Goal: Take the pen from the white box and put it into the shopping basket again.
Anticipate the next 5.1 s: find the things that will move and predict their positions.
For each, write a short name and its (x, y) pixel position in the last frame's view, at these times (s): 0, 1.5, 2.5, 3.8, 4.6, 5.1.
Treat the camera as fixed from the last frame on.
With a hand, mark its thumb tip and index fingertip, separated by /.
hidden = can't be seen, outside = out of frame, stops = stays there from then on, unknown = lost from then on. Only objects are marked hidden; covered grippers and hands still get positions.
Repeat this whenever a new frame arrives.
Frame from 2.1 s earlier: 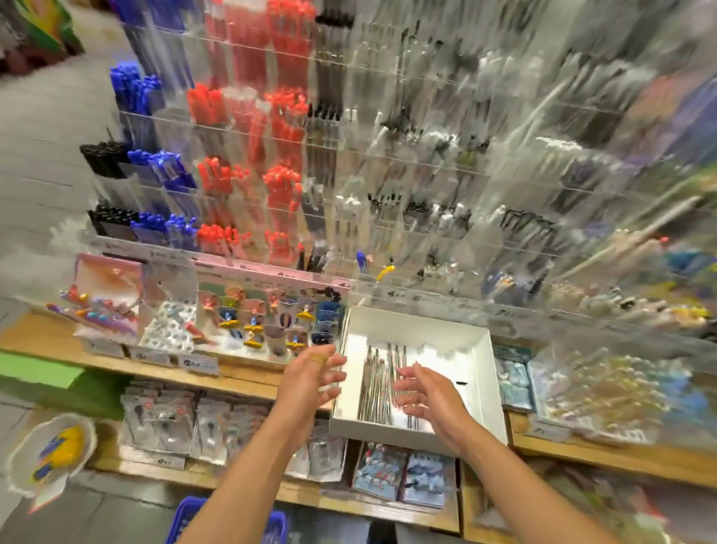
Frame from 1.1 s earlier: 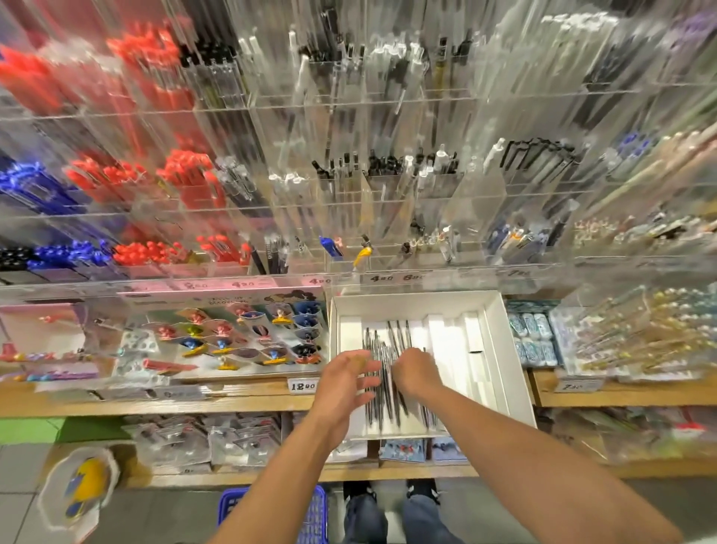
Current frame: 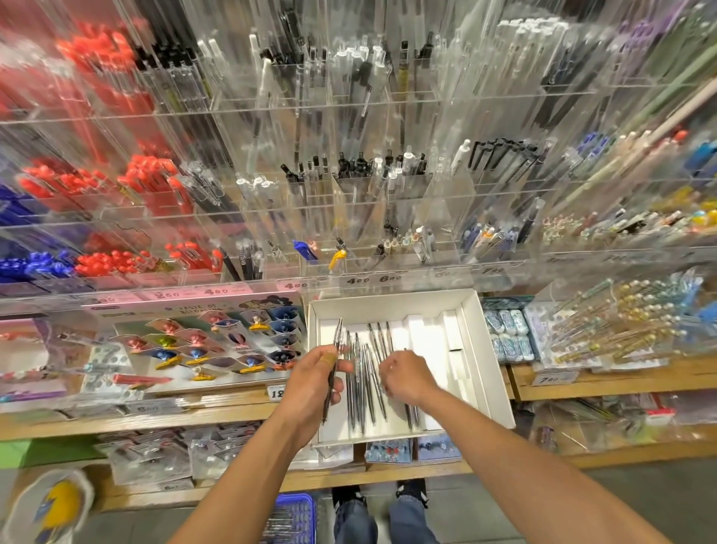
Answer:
large bundle of silver pens: (333, 370) (334, 377) (328, 374) (320, 384) (314, 392) (318, 394)
left hand: (331, 353)/(347, 352) (339, 358)/(340, 363) (342, 344)/(330, 347) (328, 358)/(327, 361) (321, 360)/(323, 369) (327, 363)/(328, 369)
right hand: (387, 375)/(379, 376) (378, 372)/(374, 384) (354, 371)/(358, 362) (368, 377)/(373, 390) (363, 387)/(363, 398) (361, 378)/(368, 392)

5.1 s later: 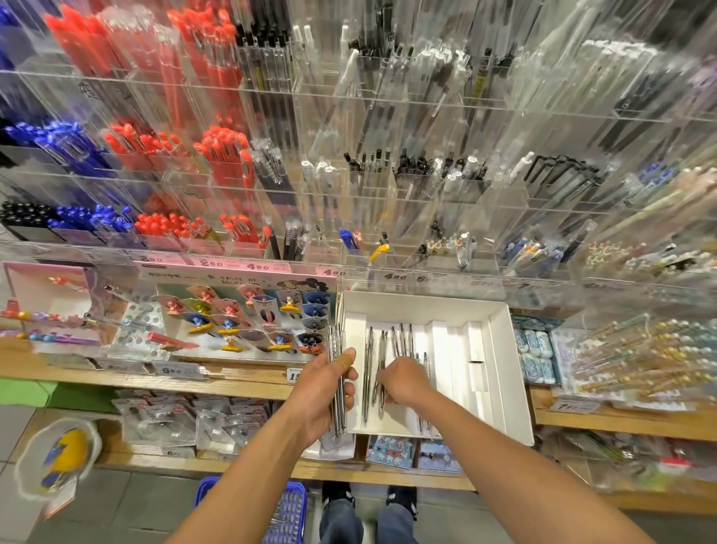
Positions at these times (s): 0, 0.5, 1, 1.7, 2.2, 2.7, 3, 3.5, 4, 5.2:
large bundle of silver pens: (337, 382) (346, 377) (339, 379) (355, 372) (337, 384) (336, 383) (352, 381) (337, 386) (338, 389) (333, 394)
left hand: (355, 352)/(354, 358) (369, 347)/(354, 344) (357, 358)/(352, 356) (377, 343)/(351, 340) (355, 354)/(350, 353) (355, 354)/(350, 356) (373, 347)/(358, 347) (359, 363)/(350, 358) (361, 362)/(354, 360) (358, 370)/(351, 367)
right hand: (380, 374)/(386, 388) (347, 389)/(361, 383) (378, 371)/(385, 376) (359, 375)/(367, 368) (379, 376)/(384, 383) (379, 375)/(385, 382) (364, 370)/(372, 364) (381, 367)/(383, 366) (378, 372)/(386, 379) (376, 380)/(380, 381)

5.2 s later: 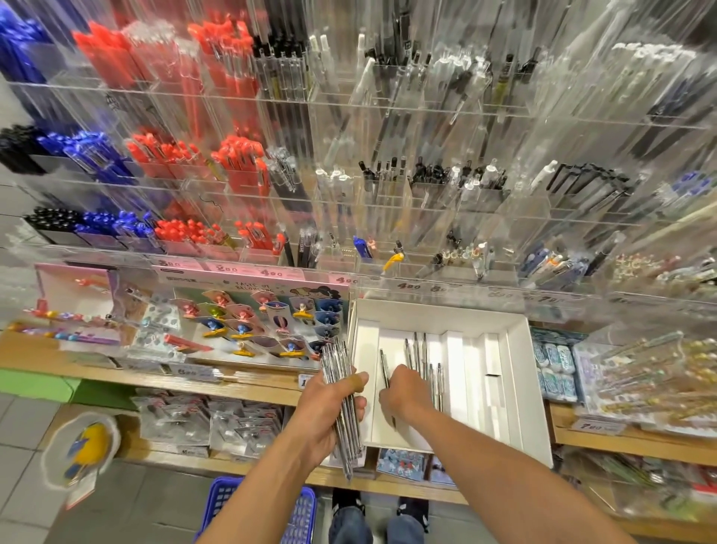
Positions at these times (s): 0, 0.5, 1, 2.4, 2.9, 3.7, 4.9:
large bundle of silver pens: (343, 404) (363, 396) (355, 392) (360, 388) (363, 385) (369, 390) (367, 391)
left hand: (369, 380)/(362, 377) (389, 359)/(380, 363) (378, 372)/(370, 368) (381, 367)/(369, 357) (384, 357)/(372, 354) (393, 375)/(389, 373) (396, 367)/(382, 364)
right hand: (388, 390)/(392, 391) (369, 394)/(375, 384) (413, 373)/(414, 372) (416, 371)/(420, 369) (408, 375)/(412, 386) (403, 365)/(409, 372) (366, 394)/(377, 388)

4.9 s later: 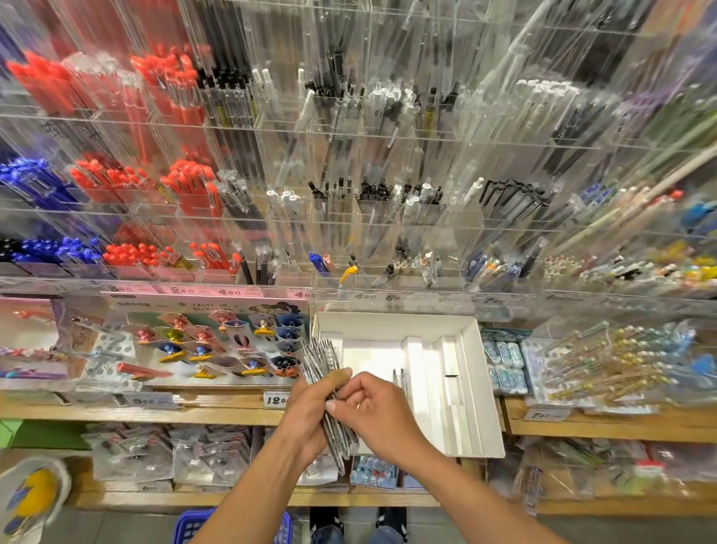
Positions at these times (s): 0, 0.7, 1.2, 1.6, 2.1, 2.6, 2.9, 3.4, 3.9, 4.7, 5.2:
large bundle of silver pens: (329, 402) (322, 397) (321, 394) (313, 394) (306, 410) outside outside outside outside outside outside
small bunch of silver pens: (401, 400) (395, 408) (404, 405) (393, 399) (392, 389) (351, 425) outside outside outside (233, 539) outside
left hand: (355, 375)/(344, 374) (346, 382)/(339, 378) (347, 382)/(339, 375) (344, 383)/(334, 373) (335, 383)/(330, 375) (286, 476)/(294, 466) outside outside outside outside outside
right hand: (327, 404)/(337, 397) (398, 414)/(389, 407) (393, 403)/(405, 390) (394, 405)/(392, 404) (380, 378)/(376, 378) (331, 390)/(313, 398) (225, 503)/(218, 515) outside outside (248, 531)/(243, 520) (241, 540)/(234, 529)

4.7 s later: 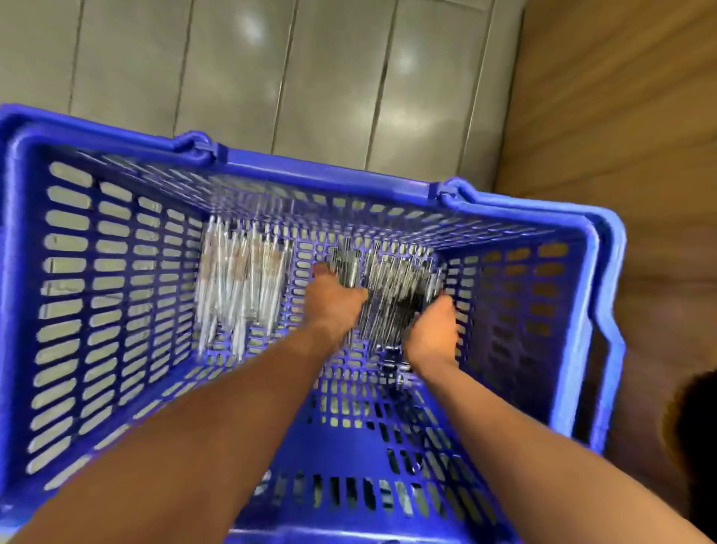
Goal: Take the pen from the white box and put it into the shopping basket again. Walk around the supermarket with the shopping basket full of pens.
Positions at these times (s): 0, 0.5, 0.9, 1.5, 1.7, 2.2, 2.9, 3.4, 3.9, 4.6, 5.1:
large bundle of silver pens: (347, 286) (380, 288) (356, 310) stops
blue shopping basket: (314, 337) (314, 337) (314, 337) (314, 337) (304, 356) (272, 344) hidden hidden hidden hidden hidden
left hand: (359, 291)/(327, 271) (383, 309)/(345, 274) (353, 316)/(339, 282) (175, 360)/(191, 335) (25, 322)/outside outside unknown
right hand: (420, 318)/(434, 303) (432, 334)/(449, 308) (516, 370)/(526, 343) (562, 424)/(633, 397) (531, 403)/(608, 398) (497, 374)/(533, 386) unknown

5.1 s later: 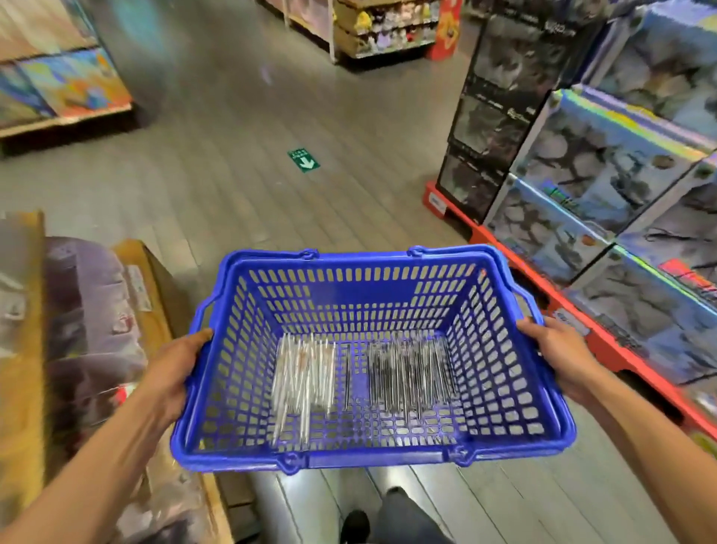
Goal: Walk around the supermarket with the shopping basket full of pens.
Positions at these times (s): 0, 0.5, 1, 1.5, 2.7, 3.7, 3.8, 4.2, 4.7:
blue shopping basket: (370, 362) (305, 274) (273, 205) (235, 150) (138, 82) outside outside outside outside
left hand: (214, 334)/(224, 342) (170, 271)/(178, 285) (163, 196)/(175, 210) (133, 130)/(142, 140) (56, 83)/(65, 95) outside outside outside outside
right hand: (512, 325)/(509, 333) (396, 202)/(393, 211) (338, 134)/(339, 142) (291, 92)/(295, 100) (167, 33)/(171, 40) outside outside outside outside

